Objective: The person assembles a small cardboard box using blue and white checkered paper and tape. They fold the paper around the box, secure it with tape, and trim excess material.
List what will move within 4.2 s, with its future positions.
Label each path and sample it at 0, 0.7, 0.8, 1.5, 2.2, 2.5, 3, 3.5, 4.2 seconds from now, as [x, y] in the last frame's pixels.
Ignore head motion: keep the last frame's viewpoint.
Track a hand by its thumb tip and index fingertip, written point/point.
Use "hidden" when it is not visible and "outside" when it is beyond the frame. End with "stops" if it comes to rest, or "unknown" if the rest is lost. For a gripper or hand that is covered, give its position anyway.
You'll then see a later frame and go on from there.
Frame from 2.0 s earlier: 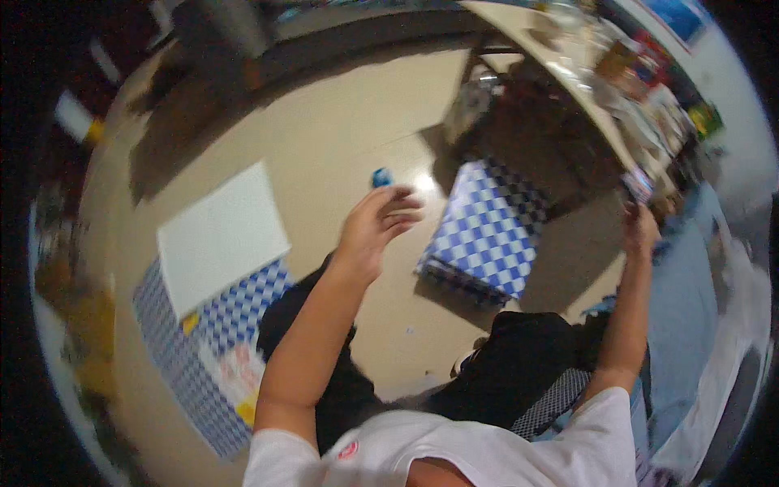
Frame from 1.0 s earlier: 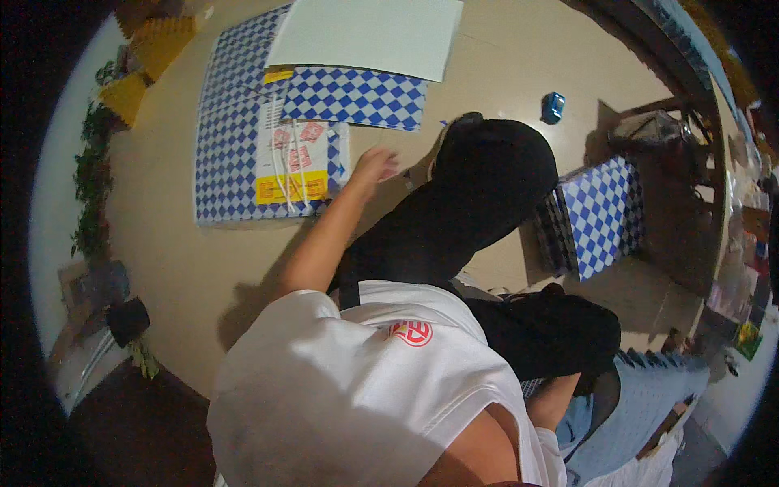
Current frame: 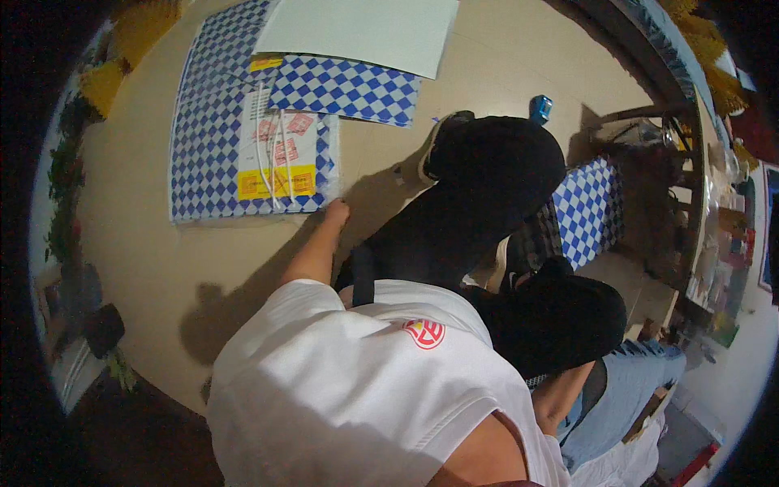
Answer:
blue checkered paper envelope sheet with white lining: [362, 29] [362, 29] [362, 29] [362, 29] [380, 12] [382, 17] [424, 30] [438, 63] [448, 62]
blue checkered paper sheet with white and yellow label: [347, 75] [347, 75] [347, 75] [359, 58] [361, 53] [361, 61] [272, 91] [286, 92] [286, 92]
left hand: [346, 204]/[346, 203] [330, 205]/[332, 203] [330, 189]/[333, 188] [339, 123]/[340, 131] [339, 114]/[334, 116] [340, 113]/[332, 116] [238, 155]/[237, 164] [315, 110]/[297, 111] [361, 112]/[358, 114]
right hand: [601, 308]/[592, 304] [554, 183]/[542, 188] [545, 173]/[534, 179] [457, 121]/[455, 127] [425, 89]/[428, 91] [412, 92]/[418, 101] [480, 123]/[483, 120] [508, 148]/[508, 150] [510, 143]/[507, 148]

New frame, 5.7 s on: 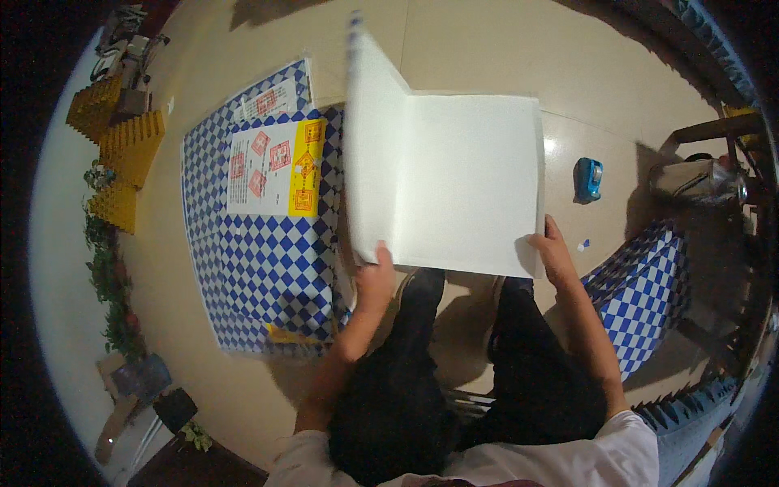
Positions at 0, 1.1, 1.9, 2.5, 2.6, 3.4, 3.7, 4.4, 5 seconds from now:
blue checkered paper envelope sheet with white lining: [420, 180] [407, 230] [387, 260] [386, 243] [390, 248] [384, 277] [379, 262] [407, 279] [436, 274]
left hand: [384, 251]/[376, 244] [319, 179]/[294, 162] [381, 277]/[352, 241] [526, 307]/[562, 292] [506, 296]/[544, 284] [475, 291]/[509, 278] [486, 289]/[516, 283] [317, 244]/[242, 236] [320, 235]/[293, 211]
right hand: [531, 236]/[532, 216] [523, 283]/[510, 258] [531, 252]/[526, 235] [520, 263]/[526, 238] [519, 267]/[527, 237] [549, 269]/[541, 243] [548, 259]/[540, 235] [568, 246]/[559, 229] [587, 233]/[581, 216]

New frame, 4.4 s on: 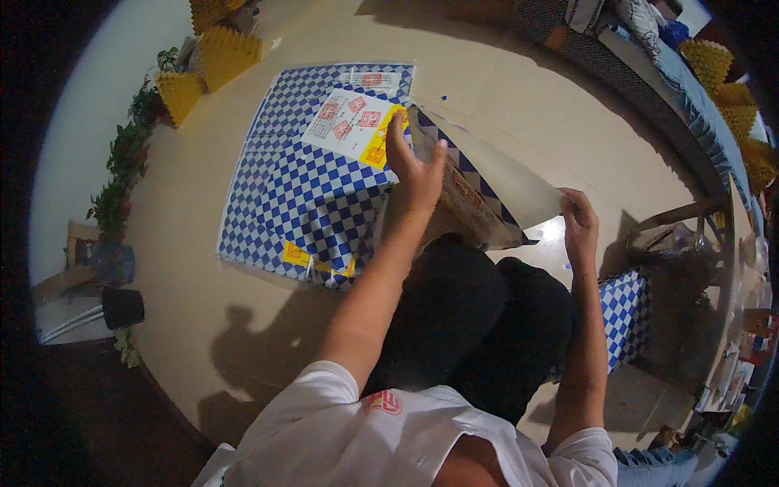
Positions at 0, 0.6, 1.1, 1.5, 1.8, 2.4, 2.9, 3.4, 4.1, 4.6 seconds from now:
blue checkered paper envelope sheet with white lining: [477, 185] [490, 192] [500, 201] [499, 203] [497, 207] [499, 208] [499, 215] [495, 210] [491, 212] [499, 204]
left hand: [443, 142]/[405, 115] [440, 143]/[415, 133] [449, 158]/[438, 141] [447, 162]/[434, 138] [448, 162]/[428, 139] [445, 155]/[424, 143] [451, 167]/[423, 146] [432, 164]/[425, 147] [431, 163]/[430, 150] [440, 160]/[440, 146]
right hand: [562, 202]/[558, 193] [573, 190]/[571, 184] [564, 198]/[558, 182] [468, 160]/[459, 147] [457, 149]/[455, 140] [452, 146]/[449, 136] [447, 149]/[447, 141] [447, 152]/[448, 145] [444, 158]/[441, 150] [468, 177]/[448, 149]

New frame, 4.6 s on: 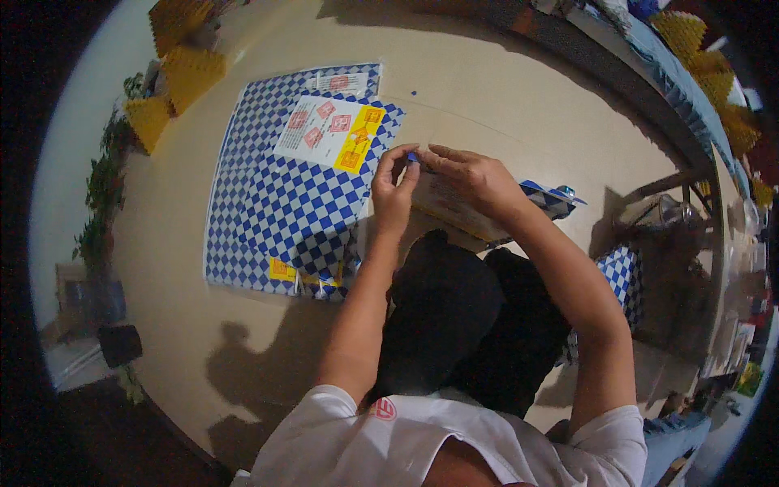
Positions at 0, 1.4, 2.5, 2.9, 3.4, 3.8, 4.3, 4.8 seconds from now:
blue checkered paper envelope sheet with white lining: [481, 201] [482, 198] [535, 198] [466, 201] [455, 212] [461, 212] [466, 213] [454, 211]
left hand: [415, 163]/[414, 148] [414, 177]/[407, 149] [449, 169]/[443, 152] [457, 186]/[445, 159] [452, 197]/[446, 172] [463, 193]/[454, 173] [463, 172]/[464, 164] [502, 201]/[501, 187]
right hand: [446, 177]/[423, 151] [513, 190]/[495, 161] [560, 178]/[568, 145] [528, 176]/[547, 152] [514, 187]/[527, 171] [520, 192]/[530, 184] [522, 195]/[525, 191] [521, 199]/[516, 193]

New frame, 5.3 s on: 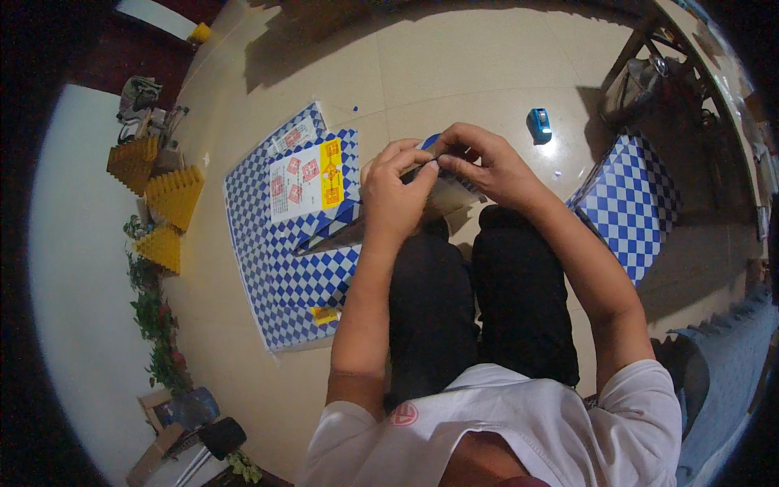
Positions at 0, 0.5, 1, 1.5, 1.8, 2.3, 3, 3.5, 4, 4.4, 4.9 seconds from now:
left hand: [431, 166]/[425, 159] [435, 168]/[429, 161] [436, 173]/[432, 168] [435, 174]/[431, 169] [434, 172]/[431, 166] [447, 185]/[437, 166] [454, 195]/[444, 175] [458, 203]/[445, 181] [453, 199]/[447, 179] [454, 203]/[449, 182] [458, 201]/[451, 183]
right hand: [442, 163]/[439, 153] [443, 165]/[438, 156] [447, 172]/[440, 161] [447, 180]/[443, 165] [452, 180]/[449, 167] [457, 181]/[452, 163] [456, 174]/[462, 179] [464, 173]/[465, 181] [462, 190]/[464, 176] [461, 194]/[463, 179] [458, 191]/[459, 186]

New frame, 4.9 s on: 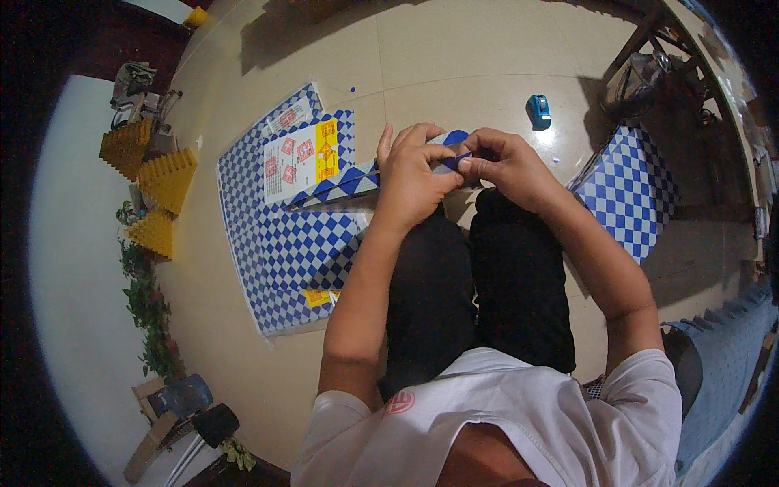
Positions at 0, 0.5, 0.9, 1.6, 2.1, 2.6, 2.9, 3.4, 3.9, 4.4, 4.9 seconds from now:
blue checkered paper envelope sheet with white lining: [385, 185] [384, 182] [386, 185] [384, 185] [386, 182] [386, 184] [415, 168] [449, 168] [442, 168] [454, 163] [429, 162]
left hand: [458, 178]/[452, 159] [459, 178]/[451, 161] [457, 170]/[443, 149] [443, 163]/[431, 145] [440, 153]/[431, 148] [428, 150]/[429, 147] [420, 125]/[418, 122] [436, 125]/[429, 118] [453, 120]/[445, 106] [463, 133]/[461, 100] [478, 114]/[489, 76]
right hand: [460, 167]/[460, 162] [462, 167]/[461, 161] [468, 150]/[462, 143] [464, 155]/[455, 142] [456, 160]/[448, 138] [454, 153]/[446, 146] [445, 126]/[436, 118] [459, 143]/[452, 120] [475, 132]/[469, 115] [488, 113]/[501, 83] [526, 102]/[524, 77]

